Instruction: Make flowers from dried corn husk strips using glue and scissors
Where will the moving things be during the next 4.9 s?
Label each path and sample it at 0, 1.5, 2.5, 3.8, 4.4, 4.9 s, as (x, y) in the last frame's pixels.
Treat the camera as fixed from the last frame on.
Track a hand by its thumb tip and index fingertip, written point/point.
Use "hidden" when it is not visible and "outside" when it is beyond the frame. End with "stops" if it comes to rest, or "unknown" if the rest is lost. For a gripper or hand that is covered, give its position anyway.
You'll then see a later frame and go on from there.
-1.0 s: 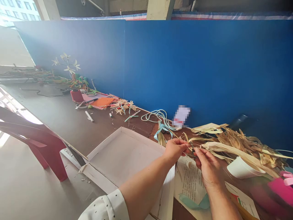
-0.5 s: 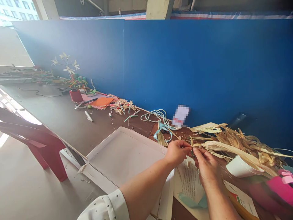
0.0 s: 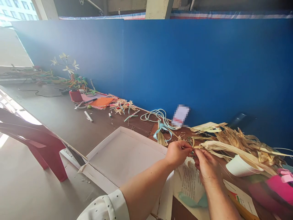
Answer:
yellow hot glue gun: (239, 208) (239, 208) (239, 208) (239, 208) (233, 181) (230, 165)
left hand: (192, 150)/(192, 149) (199, 149)/(193, 149) (200, 150)/(193, 150) (197, 149)/(191, 148) (198, 150)/(191, 148) (196, 146)/(190, 147)

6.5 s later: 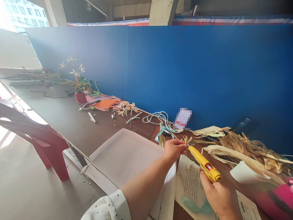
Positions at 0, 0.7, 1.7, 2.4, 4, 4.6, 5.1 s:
corn husk flower: (187, 142) (187, 142) (188, 142) (188, 142) (191, 144) (192, 147) (194, 148)
yellow hot glue gun: (205, 164) (205, 164) (205, 164) (204, 164) (236, 212) stops
left hand: (190, 143)/(187, 144) (191, 144)/(187, 145) (191, 144)/(187, 145) (192, 144)/(188, 145) (195, 145)/(190, 147) (197, 149)/(191, 149) (197, 151)/(193, 150)
right hand: (206, 170)/(204, 172) (206, 170)/(204, 170) (206, 170)/(205, 169) (207, 170)/(205, 172) (235, 184)/(236, 173) (194, 147)/(195, 147) (195, 148)/(196, 149)

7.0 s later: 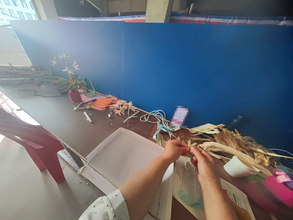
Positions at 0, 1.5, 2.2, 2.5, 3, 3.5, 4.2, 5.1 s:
corn husk flower: (190, 145) (192, 146) (189, 142) (189, 142) (191, 144) (193, 151) (193, 155) (193, 158)
left hand: (194, 148)/(188, 148) (194, 149)/(190, 149) (190, 146)/(188, 146) (191, 145)/(188, 146) (193, 147)/(189, 147) (196, 155)/(192, 153) (193, 156)/(193, 156) (194, 162)/(195, 161)
right hand: (190, 146)/(191, 147) (196, 146)/(196, 146) (188, 149)/(188, 146) (189, 148)/(189, 145) (194, 147)/(193, 145) (199, 145)/(193, 147) (197, 150)/(196, 151) (196, 151)/(195, 154)

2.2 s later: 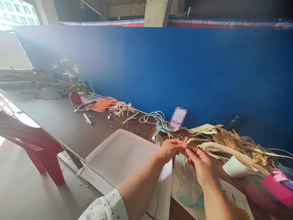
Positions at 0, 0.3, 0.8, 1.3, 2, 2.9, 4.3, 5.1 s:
corn husk flower: (187, 142) (187, 142) (189, 145) (191, 151) (190, 155) (191, 158) (189, 150) (189, 150)
left hand: (188, 146)/(186, 146) (189, 146)/(186, 146) (191, 147)/(187, 147) (194, 155)/(190, 153) (191, 156)/(191, 156) (192, 162)/(193, 162) (192, 152)/(189, 151) (192, 155)/(189, 152)
right hand: (186, 149)/(186, 146) (187, 148)/(187, 146) (191, 147)/(191, 146) (197, 146)/(191, 147) (195, 150)/(193, 152) (194, 151)/(193, 154) (196, 147)/(195, 143) (192, 149)/(195, 142)

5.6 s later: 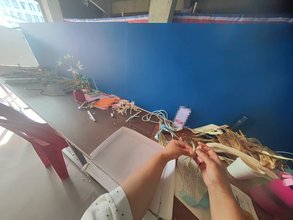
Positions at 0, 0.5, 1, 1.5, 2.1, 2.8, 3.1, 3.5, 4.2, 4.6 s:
corn husk flower: (193, 150) (193, 150) (192, 148) (192, 146) (188, 142) (189, 142) (188, 142) (191, 144) (192, 146) (190, 149)
small corn husk strip: hidden hidden hidden hidden hidden hidden (193, 160) (199, 152) (199, 155) (193, 160)
left hand: (196, 155)/(194, 152) (196, 154)/(193, 152) (195, 152)/(191, 149) (194, 149)/(190, 146) (190, 142)/(187, 143) (191, 144)/(186, 144) (191, 143)/(186, 144) (194, 146)/(188, 146) (196, 149)/(190, 148) (190, 153)/(188, 152)
right hand: (197, 149)/(200, 143) (196, 149)/(199, 142) (205, 146)/(200, 142) (199, 147)/(199, 144) (206, 147)/(207, 144) (190, 167)/(190, 169) (195, 161)/(195, 163) (200, 156)/(199, 156) (202, 157)/(201, 155) (196, 164)/(193, 160)

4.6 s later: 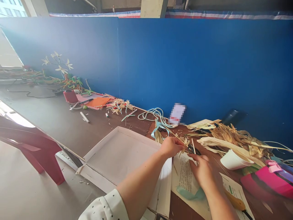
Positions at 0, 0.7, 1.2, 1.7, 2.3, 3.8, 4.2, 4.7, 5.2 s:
corn husk flower: (185, 144) (187, 144) (191, 148) (192, 147) (194, 149) stops
small corn husk strip: (188, 155) (192, 151) (196, 151) hidden hidden hidden hidden hidden hidden
left hand: (185, 148)/(184, 147) (186, 149)/(184, 148) (193, 151)/(190, 151) (194, 150)/(190, 150) (196, 154)/(192, 152) (197, 151)/(193, 149) stops
right hand: (191, 158)/(189, 154) (197, 152)/(194, 148) (200, 153)/(200, 148) (203, 151)/(208, 145) (198, 151)/(199, 151) stops

